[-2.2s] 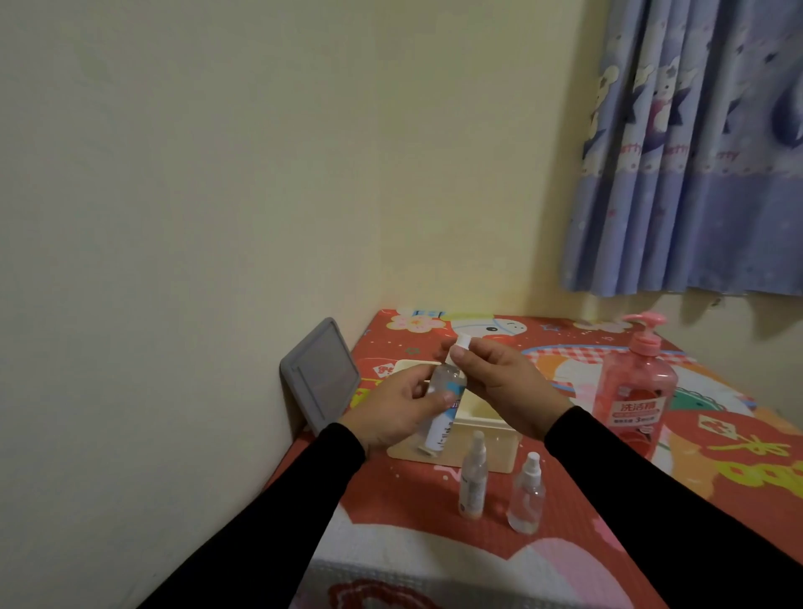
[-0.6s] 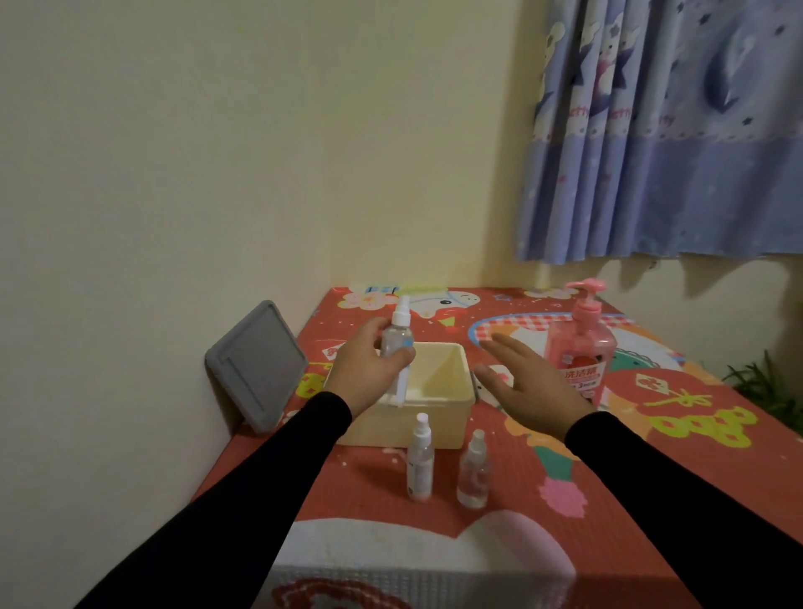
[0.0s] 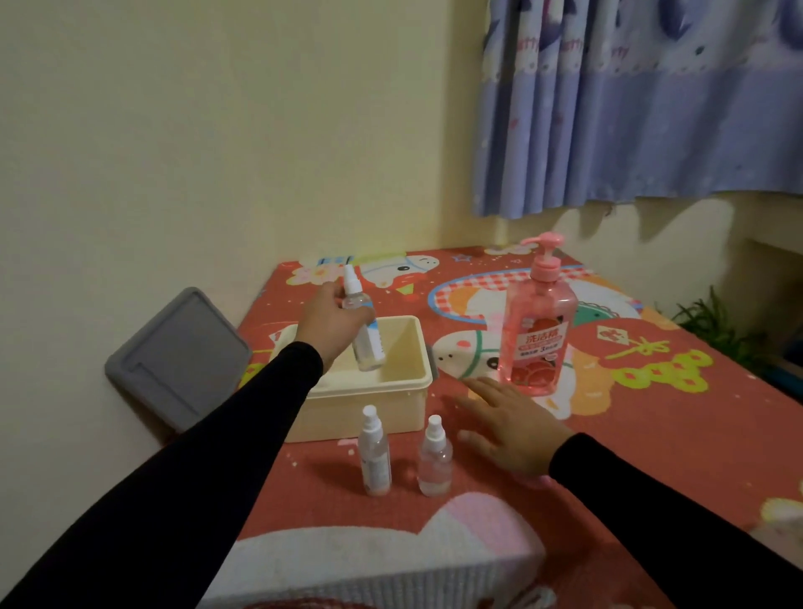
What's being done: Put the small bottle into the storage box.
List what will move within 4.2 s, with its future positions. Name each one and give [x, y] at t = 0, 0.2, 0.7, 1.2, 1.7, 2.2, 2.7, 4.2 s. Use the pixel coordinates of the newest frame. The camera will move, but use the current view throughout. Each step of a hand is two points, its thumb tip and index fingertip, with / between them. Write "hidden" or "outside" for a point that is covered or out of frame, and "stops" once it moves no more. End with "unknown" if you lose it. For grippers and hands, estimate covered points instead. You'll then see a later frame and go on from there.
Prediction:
small spray bottle with blue label: [361, 321] [372, 331] [388, 347] [400, 359] [403, 368] stops
small spray bottle with white label: [374, 455] [374, 455] [374, 455] [374, 455] [374, 455] [374, 455] [374, 455] [369, 355]
left hand: [373, 312]/[359, 296] [380, 322]/[362, 305] [395, 336]/[386, 332] [408, 353]/[401, 349] [412, 364]/[402, 368] [401, 357]/[396, 367] [391, 321]/[388, 331] [374, 334]/[365, 313]
right hand: [461, 428]/[455, 394] [465, 434]/[457, 399] [469, 438]/[456, 404] [469, 439]/[455, 402] [467, 439]/[455, 400] [466, 439]/[456, 401] [463, 441]/[455, 403] [471, 442]/[456, 401]

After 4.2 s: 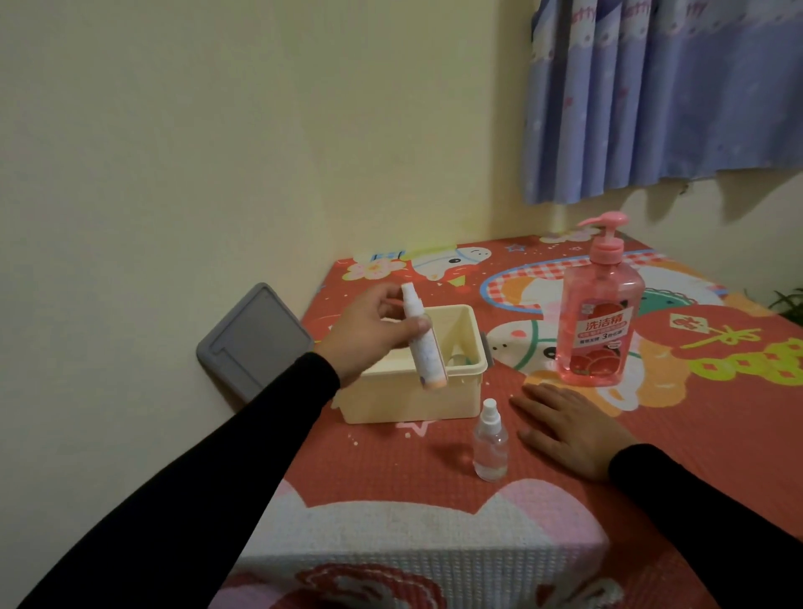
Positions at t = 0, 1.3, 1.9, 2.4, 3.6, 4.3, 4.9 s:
small spray bottle with white label: [423, 340] [434, 364] stops
small clear spray bottle: [491, 443] [491, 443] [491, 443] [491, 443] [463, 357] [410, 337] [414, 358]
left hand: [427, 320]/[418, 300] [437, 355]/[434, 354] [436, 346]/[430, 346] [480, 319]/[479, 315] [472, 352]/[461, 316] [419, 327]/[409, 311] [424, 350]/[412, 344]

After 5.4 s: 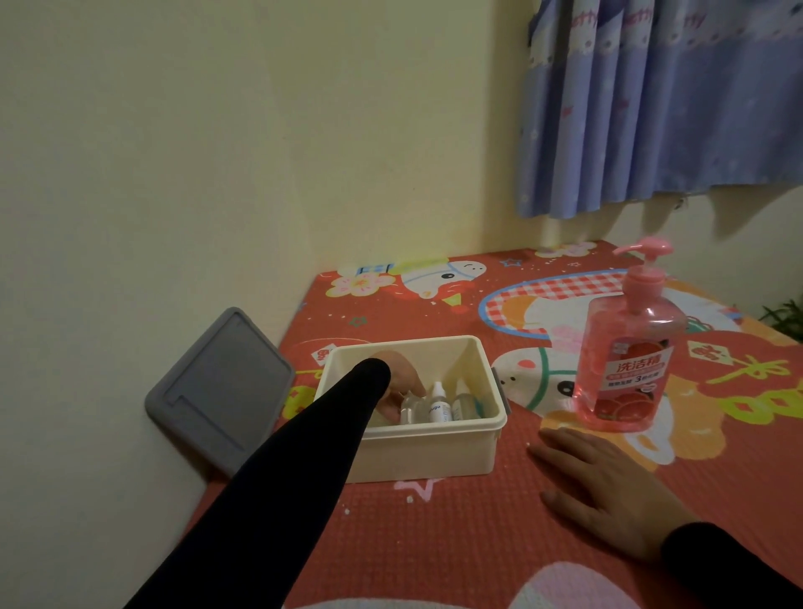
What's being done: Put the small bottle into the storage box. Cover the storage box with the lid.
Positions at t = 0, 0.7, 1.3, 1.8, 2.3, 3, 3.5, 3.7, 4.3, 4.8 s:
gray box lid: [221, 389] [221, 389] [221, 389] [221, 389] [227, 391] [279, 319] [400, 344] [408, 357] [404, 380] [405, 381]
left hand: [418, 397]/[411, 401] [421, 360]/[404, 372] [349, 384]/[330, 371] [249, 423]/[225, 442] [230, 448]/[216, 458] [211, 355]/[231, 341] [302, 344]/[317, 325] [320, 357]/[331, 340] [320, 390]/[335, 378] [321, 384]/[319, 367]
right hand: [555, 495]/[524, 436] [558, 498]/[526, 436] [542, 510]/[517, 444] [484, 402]/[478, 349] [373, 371]/[376, 329] [381, 336]/[390, 295] [455, 339]/[476, 327] [461, 361]/[485, 329] [450, 380]/[473, 353] [445, 378]/[469, 359]

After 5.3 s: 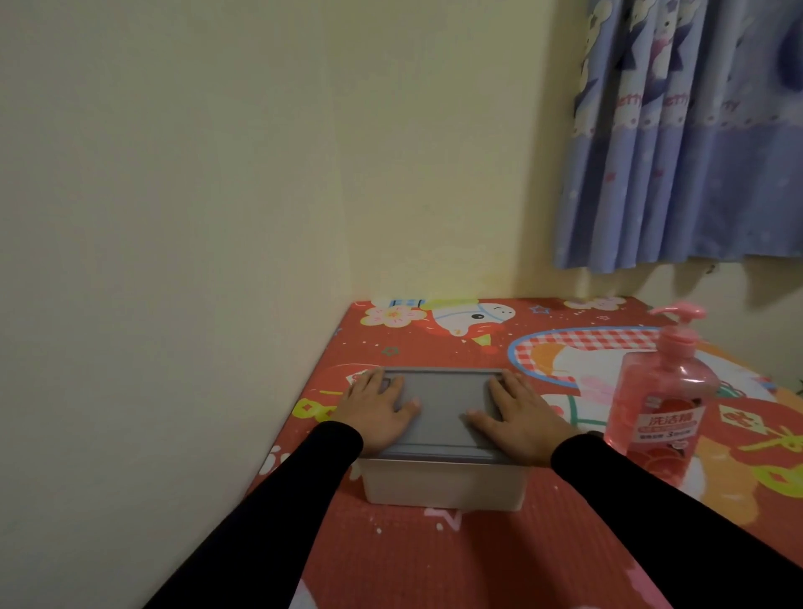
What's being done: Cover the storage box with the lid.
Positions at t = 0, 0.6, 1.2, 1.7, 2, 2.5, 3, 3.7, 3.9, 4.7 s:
gray box lid: [443, 412] [442, 415] [444, 415] [442, 414] [441, 415] [446, 416] [448, 385] [449, 351] stops
cream storage box: [445, 472] [445, 472] [445, 472] [445, 472] [445, 472] [447, 480] [448, 436] [449, 391] stops
left hand: [415, 398]/[398, 373] [416, 401]/[396, 376] [380, 391]/[357, 410] [369, 399]/[368, 405] [384, 383]/[374, 422] [408, 498]/[382, 428] [414, 453]/[393, 403] [414, 404]/[403, 365] [416, 404]/[406, 365] [430, 424]/[401, 393]
right hand: [466, 406]/[492, 372] [464, 397]/[485, 389] [492, 401]/[520, 428] [495, 397]/[515, 413] [494, 394]/[514, 413] [484, 501]/[510, 415] [481, 448]/[509, 381] [479, 402]/[500, 350] [477, 401]/[500, 351] [528, 438]/[547, 401]

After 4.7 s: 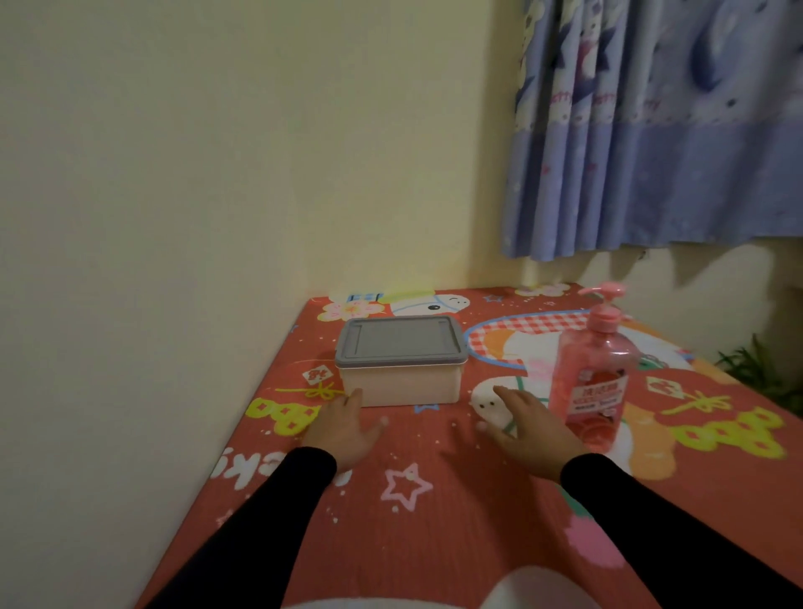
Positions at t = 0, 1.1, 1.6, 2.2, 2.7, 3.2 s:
pink dish soap pump bottle: [592, 379] [596, 377] [582, 370] [526, 344] [507, 331] [504, 329]
left hand: [385, 413]/[356, 384] [425, 433]/[403, 404] [416, 438]/[395, 415] stops
right hand: [477, 418]/[495, 382] [554, 386]/[629, 359] [541, 374]/[594, 356] [492, 352]/[546, 334] [474, 338]/[527, 320] [468, 334]/[523, 319]

